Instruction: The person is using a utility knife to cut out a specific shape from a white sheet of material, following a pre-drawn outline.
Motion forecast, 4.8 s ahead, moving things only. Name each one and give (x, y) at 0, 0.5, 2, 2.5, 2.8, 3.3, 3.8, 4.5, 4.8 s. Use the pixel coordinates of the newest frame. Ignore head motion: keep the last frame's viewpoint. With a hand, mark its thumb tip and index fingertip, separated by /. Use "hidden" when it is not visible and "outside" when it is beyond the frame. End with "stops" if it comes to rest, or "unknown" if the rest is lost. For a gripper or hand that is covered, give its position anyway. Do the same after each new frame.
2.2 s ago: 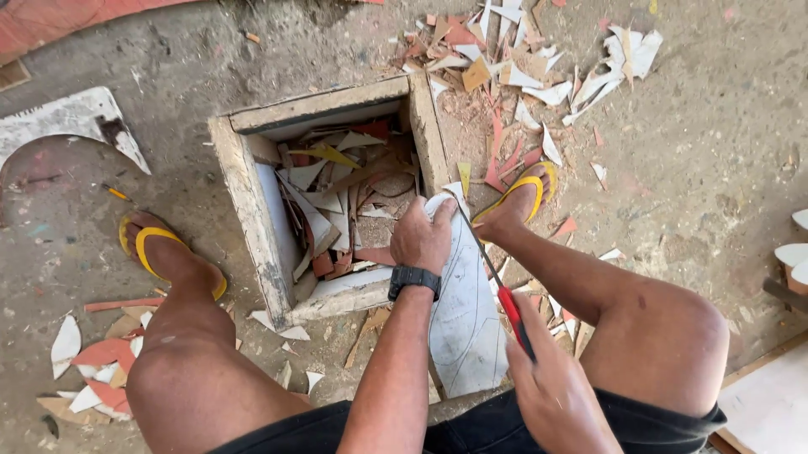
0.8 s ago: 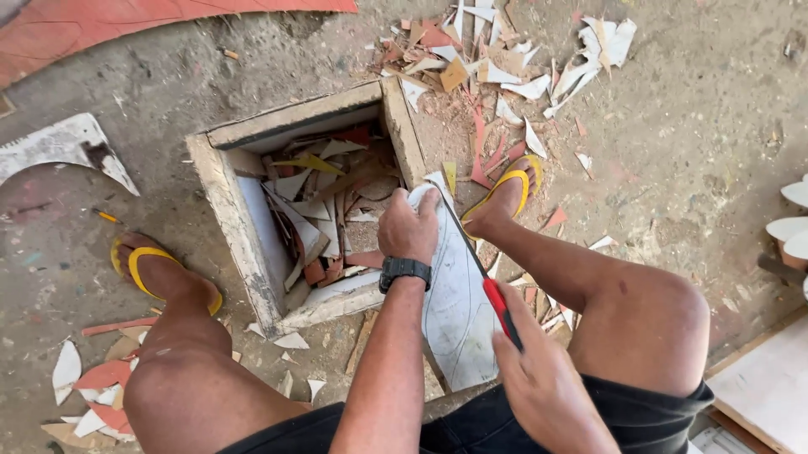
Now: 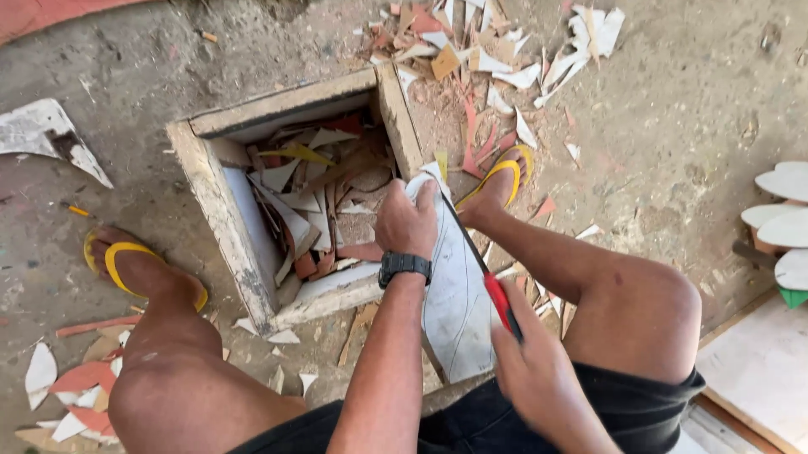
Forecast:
red-handled keyhole saw: (489, 276) (500, 294) (469, 263) (452, 220) (474, 271) (446, 216) (445, 188) (438, 157) (458, 125)
white sheet with drawn outlines: (454, 282) (459, 284) (451, 284) (451, 284) (451, 285) (444, 286) (446, 257) (455, 239) (458, 211)
left hand: (428, 179)/(414, 200) (430, 182)/(414, 201) (433, 184)/(414, 200) (436, 186)/(414, 200) (429, 186)/(416, 203) (436, 197)/(399, 199) (432, 161)/(409, 165) (416, 135)/(400, 154) (435, 96)/(414, 105)
right hand: (498, 321)/(493, 282) (509, 343)/(497, 295) (473, 309)/(478, 259) (451, 255)/(458, 217) (487, 326)/(478, 273) (437, 252)/(450, 212) (445, 224)/(452, 184) (445, 190)/(447, 153) (452, 166)/(456, 123)

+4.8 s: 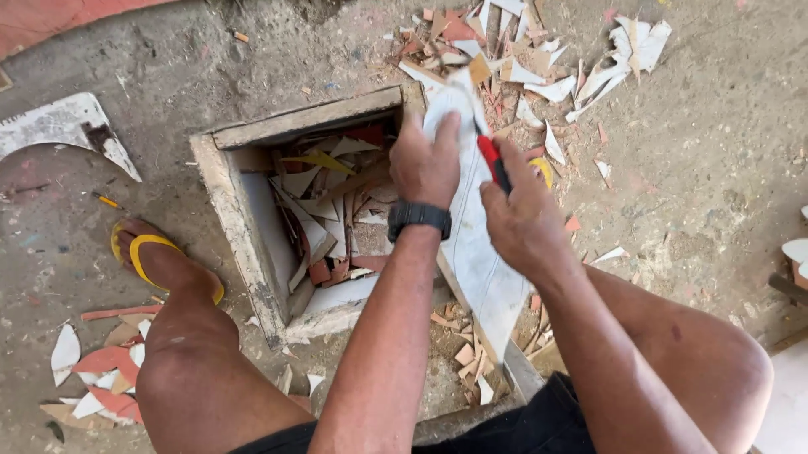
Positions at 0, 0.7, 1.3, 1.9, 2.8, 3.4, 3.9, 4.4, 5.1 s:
red-handled keyhole saw: (485, 141) (463, 143) (458, 155) (472, 182) (527, 278) (521, 296) (494, 230) (487, 223) (481, 210)
white sheet with drawn outlines: (477, 227) (470, 222) (474, 228) (481, 238) (497, 237) (500, 239) (493, 237) stops
left hand: (462, 108)/(439, 114) (434, 115)/(421, 128) (421, 136)/(411, 150) (444, 141)/(422, 156) (447, 151)/(423, 170) (452, 153)/(432, 171) (444, 150)/(427, 169) stops
right hand: (475, 184)/(483, 137) (463, 195)/(464, 144) (460, 195)/(465, 154) (479, 226)/(483, 184) (541, 341)/(551, 277) (531, 349)/(540, 297) (498, 272)/(503, 229) (492, 264)/(495, 224) (487, 253)/(486, 216)

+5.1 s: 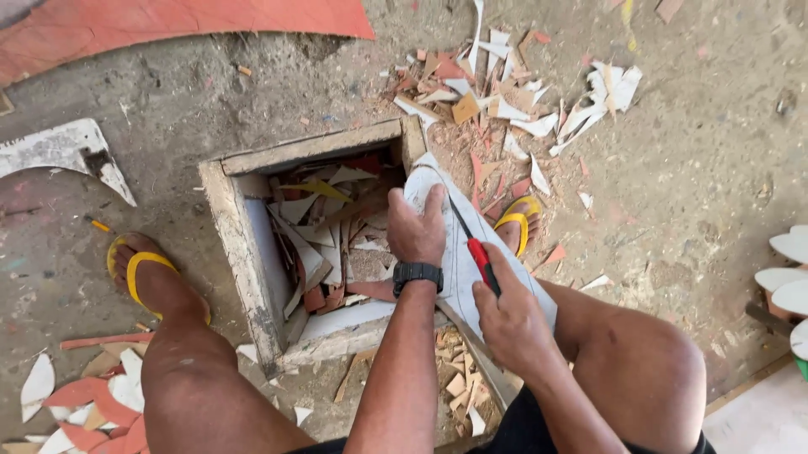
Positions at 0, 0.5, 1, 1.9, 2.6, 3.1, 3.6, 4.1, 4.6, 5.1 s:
red-handled keyhole saw: (473, 242) (470, 239) (463, 224) (456, 222) (467, 242) (465, 236) (459, 225) (513, 340) (497, 322) (467, 248)
left hand: (436, 183)/(418, 202) (443, 184)/(417, 198) (439, 182)/(420, 201) (446, 185)/(408, 191) (449, 178)/(407, 172) stops
right hand: (481, 283)/(479, 248) (473, 274)/(479, 236) (468, 261)/(470, 226) (459, 253)/(465, 221) (473, 281)/(475, 241) (472, 272)/(472, 235) (455, 252)/(458, 218) (522, 387)/(524, 332) (505, 373)/(504, 320) (470, 284)/(473, 245)

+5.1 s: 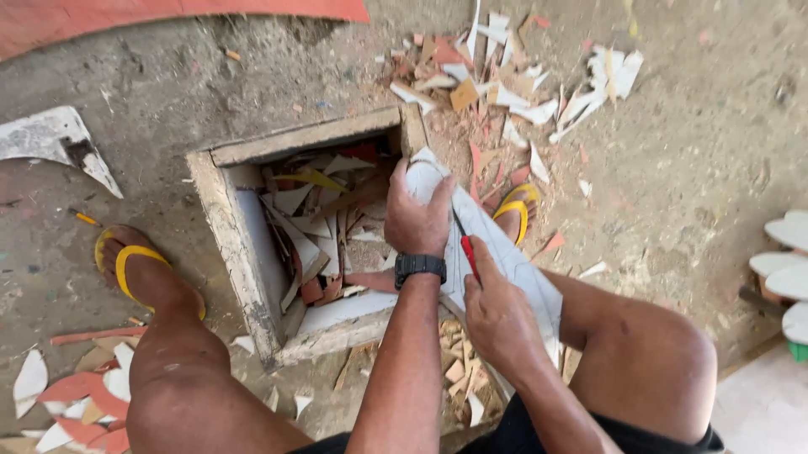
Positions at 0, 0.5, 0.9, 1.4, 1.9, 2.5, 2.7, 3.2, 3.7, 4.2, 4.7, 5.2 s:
red-handled keyhole saw: (466, 240) (454, 223) (454, 220) (502, 305) (468, 246) (521, 341) (468, 252) (466, 239) (517, 346) (474, 257) (461, 248) (466, 248)
left hand: (449, 176)/(405, 160) (451, 175)/(401, 161) (451, 199)/(415, 204) (445, 199)/(419, 200) (445, 201)/(420, 204) (446, 199)/(422, 204) (445, 201)/(422, 206) (448, 201)/(422, 206) (447, 199)/(422, 202) (445, 199)/(420, 205) (449, 203)/(419, 205) (453, 217)/(416, 218)
right hand: (470, 277)/(472, 237) (457, 254)/(458, 217) (460, 254)/(462, 217) (508, 348)/(514, 302) (473, 280)/(476, 240) (530, 389)/(531, 337) (469, 287)/(476, 246) (467, 273)/(463, 244) (526, 394)/(529, 342) (477, 295)/(480, 251) (465, 283)/(467, 242) (471, 290)/(476, 247)

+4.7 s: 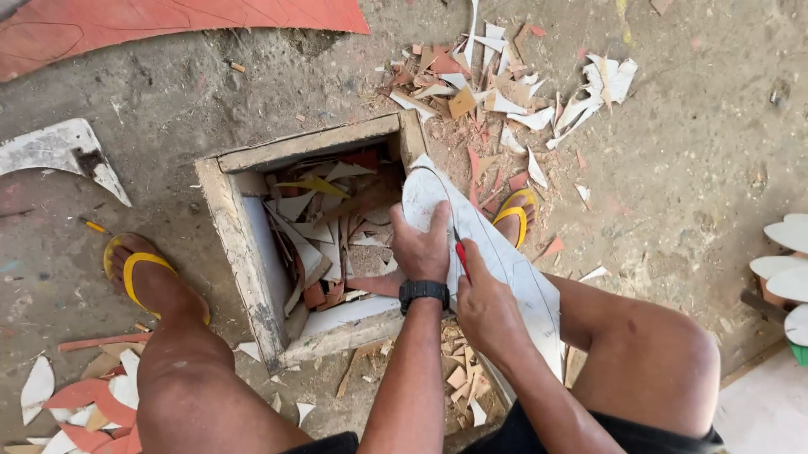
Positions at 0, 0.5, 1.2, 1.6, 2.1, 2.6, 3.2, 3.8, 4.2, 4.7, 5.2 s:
red-handled keyhole saw: (460, 245) (464, 244) (468, 247) (481, 281) (468, 254) (487, 294) (470, 266) (468, 262) (470, 254) (470, 255) (472, 267)
left hand: (447, 202)/(419, 205) (451, 216)/(416, 218) (446, 214)/(420, 216) (449, 218)/(420, 218) (449, 218)/(419, 216) (450, 222)/(408, 219) (448, 220)/(415, 217) (441, 217)/(413, 221) (440, 198)/(421, 210) (441, 200)/(427, 212) (441, 202)/(426, 218)
right hand: (463, 278)/(465, 239) (469, 284)/(474, 244) (473, 284)/(478, 247) (486, 326)/(488, 281) (472, 290)/(473, 254) (492, 337)/(498, 296) (473, 302)/(474, 263) (470, 302)/(475, 259) (474, 290)/(481, 250) (476, 291)/(479, 253) (476, 307)/(480, 264)

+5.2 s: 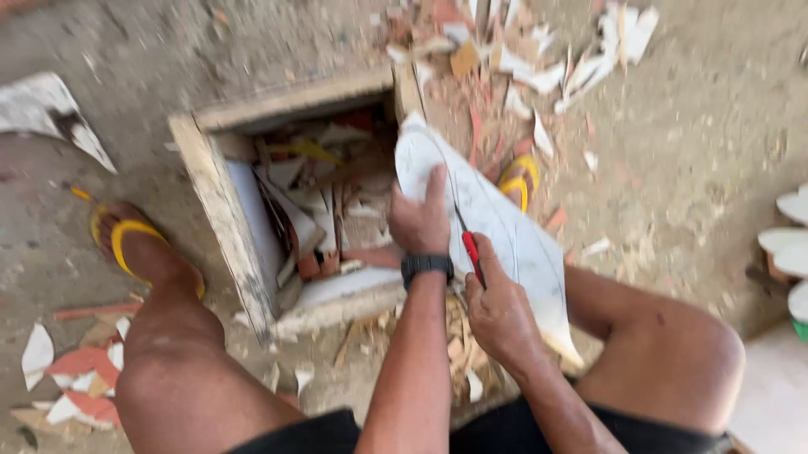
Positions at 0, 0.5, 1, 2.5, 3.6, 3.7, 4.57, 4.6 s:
red-handled keyhole saw: (467, 236) (467, 225) (518, 320) (460, 232) (499, 312) (516, 342) (490, 296) (498, 308)
right hand: (470, 277)/(475, 232) (466, 262)/(475, 221) (505, 342)/(508, 292) (455, 275)/(464, 230) (503, 363)/(511, 309) (510, 371)/(516, 318) (492, 344)/(501, 287) (499, 365)/(509, 302)

